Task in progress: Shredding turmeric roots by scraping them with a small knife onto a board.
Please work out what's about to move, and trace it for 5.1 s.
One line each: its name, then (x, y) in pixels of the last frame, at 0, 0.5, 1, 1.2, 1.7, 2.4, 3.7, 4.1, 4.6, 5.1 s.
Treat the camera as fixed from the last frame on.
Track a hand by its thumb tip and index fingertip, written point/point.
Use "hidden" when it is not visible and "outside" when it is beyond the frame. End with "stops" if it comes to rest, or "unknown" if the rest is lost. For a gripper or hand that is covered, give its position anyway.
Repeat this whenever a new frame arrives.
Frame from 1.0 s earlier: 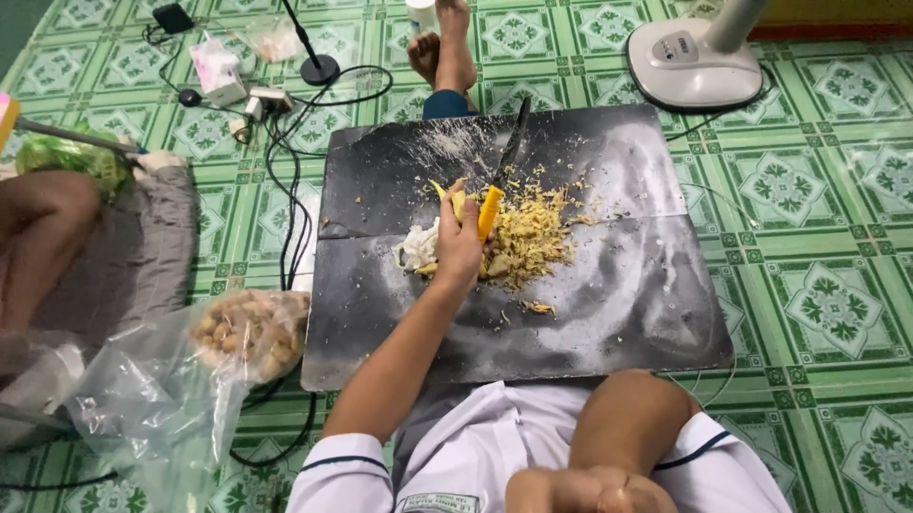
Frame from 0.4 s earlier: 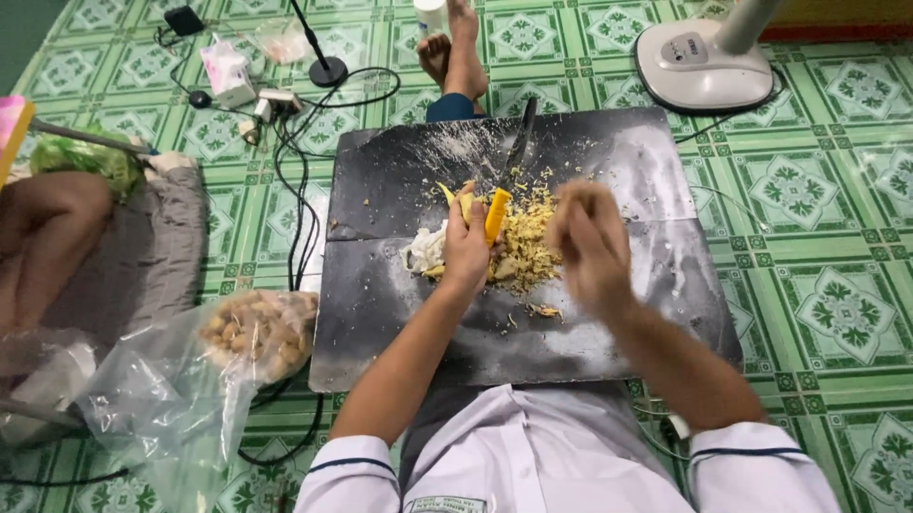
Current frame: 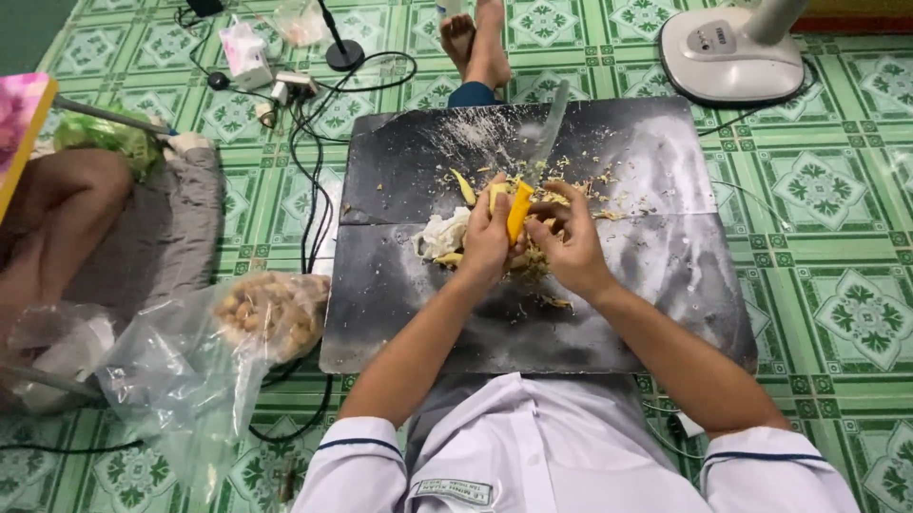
small knife with yellow-orange handle: (536, 165) (562, 178) (594, 156) (578, 161) (534, 206) (535, 205) (530, 207) (531, 211) stops
peeled yellow turmeric root: (498, 198) (519, 203) (510, 198) (512, 195) (515, 204) (522, 216) (520, 219) (519, 220) (521, 223) (522, 213)
left hand: (501, 192)/(505, 177) (519, 197)/(525, 183) (516, 198)/(519, 187) (517, 197)/(523, 183) (510, 193)/(525, 203) (518, 208)/(534, 218) (515, 207)/(530, 224) (514, 205)/(527, 225) (520, 203)/(527, 232) (511, 199)/(526, 223)
right hand: (527, 224)/(547, 186) (542, 221)/(570, 166) (579, 181)/(607, 143) (568, 187)/(596, 142) (552, 216)/(555, 164) (547, 219)/(535, 184) (546, 214)/(536, 191) (545, 218)/(534, 192) (548, 220)/(536, 193) (543, 228)/(535, 196)

